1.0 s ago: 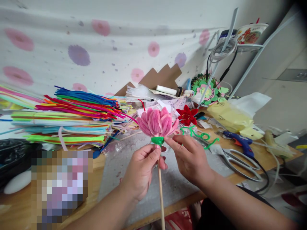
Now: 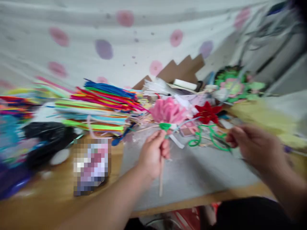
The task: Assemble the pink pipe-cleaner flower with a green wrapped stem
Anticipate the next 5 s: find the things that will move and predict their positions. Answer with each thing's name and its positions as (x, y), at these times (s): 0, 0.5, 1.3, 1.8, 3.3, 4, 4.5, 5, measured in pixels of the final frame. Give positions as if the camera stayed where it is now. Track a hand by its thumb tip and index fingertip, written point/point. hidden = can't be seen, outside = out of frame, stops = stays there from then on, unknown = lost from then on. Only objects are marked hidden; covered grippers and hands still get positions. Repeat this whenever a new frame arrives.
pink pipe-cleaner flower on a wooden stem: (167, 116) (173, 116) (155, 105) (166, 113) (154, 105) (139, 97) hidden hidden
long green pipe cleaner: (199, 136) (199, 136) (202, 133) (199, 153) (176, 131) (168, 129) (149, 138) (168, 153)
left hand: (168, 132)/(172, 134) (173, 133)/(175, 136) (165, 124)/(165, 126) (180, 135)/(174, 132) (170, 130)/(161, 128) (160, 128)/(146, 127) unknown
right hand: (235, 128)/(234, 139) (239, 134)/(248, 134) (209, 139)/(202, 132) (232, 139)/(229, 136) (222, 118)/(225, 115) (213, 116)/(212, 115) (200, 129)/(200, 124) (214, 129)/(204, 122)

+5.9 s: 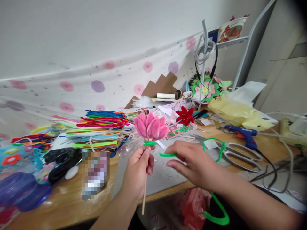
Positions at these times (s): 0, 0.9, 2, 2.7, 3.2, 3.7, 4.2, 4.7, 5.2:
pink pipe-cleaner flower on a wooden stem: (151, 132) (152, 139) (149, 139) (148, 138) (143, 137) (144, 138) (144, 137) (139, 135) (136, 133)
long green pipe cleaner: (214, 197) (169, 163) (155, 193) (154, 192) (157, 191) (162, 181) (163, 186) (162, 187) (153, 172)
left hand: (150, 147)/(153, 152) (160, 162)/(157, 170) (154, 157)/(154, 163) (142, 149)/(151, 161) (140, 150)/(150, 164) (143, 147)/(148, 163) (142, 145)/(147, 161) (139, 151)/(143, 160) (137, 149)/(142, 160)
right hand: (170, 159)/(165, 155) (166, 154)/(159, 154) (149, 157)/(156, 152) (151, 152)/(158, 150) (150, 154)/(153, 150) (154, 152)/(154, 152) (153, 152)/(156, 149) (154, 150)/(147, 147) (151, 161)/(143, 146)

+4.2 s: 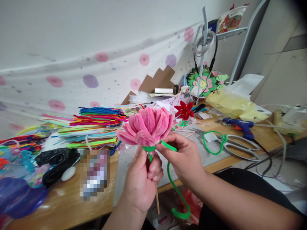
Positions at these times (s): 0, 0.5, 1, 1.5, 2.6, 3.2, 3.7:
pink pipe-cleaner flower on a wooden stem: (147, 132) (141, 131) (137, 129) (134, 130) (142, 127) (161, 125) (167, 124)
long green pipe cleaner: (172, 181) (171, 183) (160, 168) (182, 187) (167, 183) (192, 185) (197, 183)
left hand: (146, 141)/(152, 157) (141, 147)/(147, 157) (140, 145)/(146, 156) (137, 147)/(142, 153) (161, 146)/(159, 143) (165, 148)/(171, 149) (176, 148)/(177, 150)
right hand: (158, 148)/(161, 144) (159, 146)/(152, 143) (157, 156)/(147, 142) (161, 147)/(156, 144) (164, 150)/(164, 152) (178, 137)/(175, 137) (177, 138)/(175, 140)

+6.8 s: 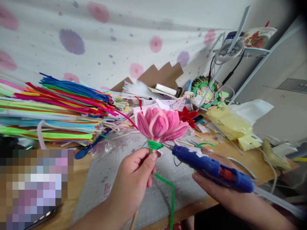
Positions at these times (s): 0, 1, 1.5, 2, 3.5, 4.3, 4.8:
long green pipe cleaner: (172, 187) (172, 183) (173, 185) (177, 189) (174, 178) (173, 179) (171, 179)
blue hot glue gun: (211, 167) (210, 175) (213, 171) (219, 171) (211, 175) (209, 173) (211, 171)
left hand: (157, 154)/(157, 167) (159, 154)/(156, 166) (155, 150)/(161, 158) (155, 147)/(161, 157) (158, 153)/(154, 166) (158, 154)/(153, 163) (156, 154)/(156, 159)
right hand: (196, 172)/(203, 179) (195, 176)/(197, 181) (200, 171)/(200, 177) (202, 174)/(204, 175) (199, 175)/(196, 173) (196, 174)/(199, 181) (197, 172)/(200, 180)

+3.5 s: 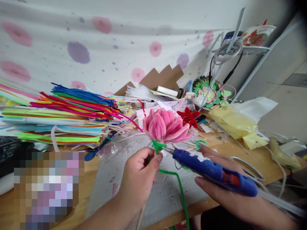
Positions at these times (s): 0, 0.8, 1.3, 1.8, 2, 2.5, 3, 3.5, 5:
pink pipe-cleaner flower on a wooden stem: (164, 131) (165, 131) (164, 129) (166, 129) (167, 129) (167, 130) (159, 125) (151, 120) (149, 123)
long green pipe cleaner: (178, 178) (178, 179) (176, 180) (175, 185) (175, 186) (175, 188) (171, 176) (185, 176) (245, 196)
blue hot glue gun: (212, 171) (210, 170) (212, 168) (215, 170) (217, 172) (220, 175) (264, 136) hidden (238, 144)
small flat wooden stick: hidden hidden hidden hidden hidden hidden (195, 149) (195, 149) (186, 151)
left hand: (162, 152)/(158, 166) (162, 154)/(158, 163) (160, 154)/(160, 159) (159, 157)/(160, 160) (157, 158)/(159, 161) (159, 156)/(160, 159) (156, 148)/(154, 154) (154, 144)/(157, 148) (152, 144)/(154, 147)
right hand: (202, 173)/(198, 171) (199, 172)/(202, 178) (200, 170)/(203, 177) (201, 170)/(207, 181) (203, 170)/(208, 182) (203, 176)/(202, 177) (250, 130)/(248, 133) (232, 141)/(227, 139) (192, 149)/(188, 150)

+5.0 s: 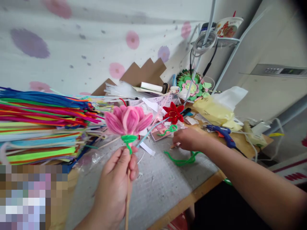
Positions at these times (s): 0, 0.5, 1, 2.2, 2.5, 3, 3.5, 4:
pink pipe-cleaner flower on a wooden stem: (129, 125) (139, 130) (139, 130) (139, 129) (142, 129) (142, 128) (143, 128) (140, 130)
small flat wooden stick: (175, 147) (194, 130) (166, 145) (158, 142) (156, 142) (156, 143) (157, 144) (157, 146)
left hand: (134, 148)/(137, 151) (138, 153)/(144, 157) (137, 154)/(144, 159) (138, 153)/(146, 159) (139, 155)/(146, 161) (138, 154)/(142, 165) (139, 154)/(141, 164) (138, 157)/(139, 165)
right hand: (180, 144)/(176, 146) (187, 132)/(192, 131) (168, 146)/(171, 144) (165, 140)/(172, 144) (162, 140)/(168, 143) (163, 141)/(169, 145) (162, 144)/(169, 146) (162, 146)/(168, 149)

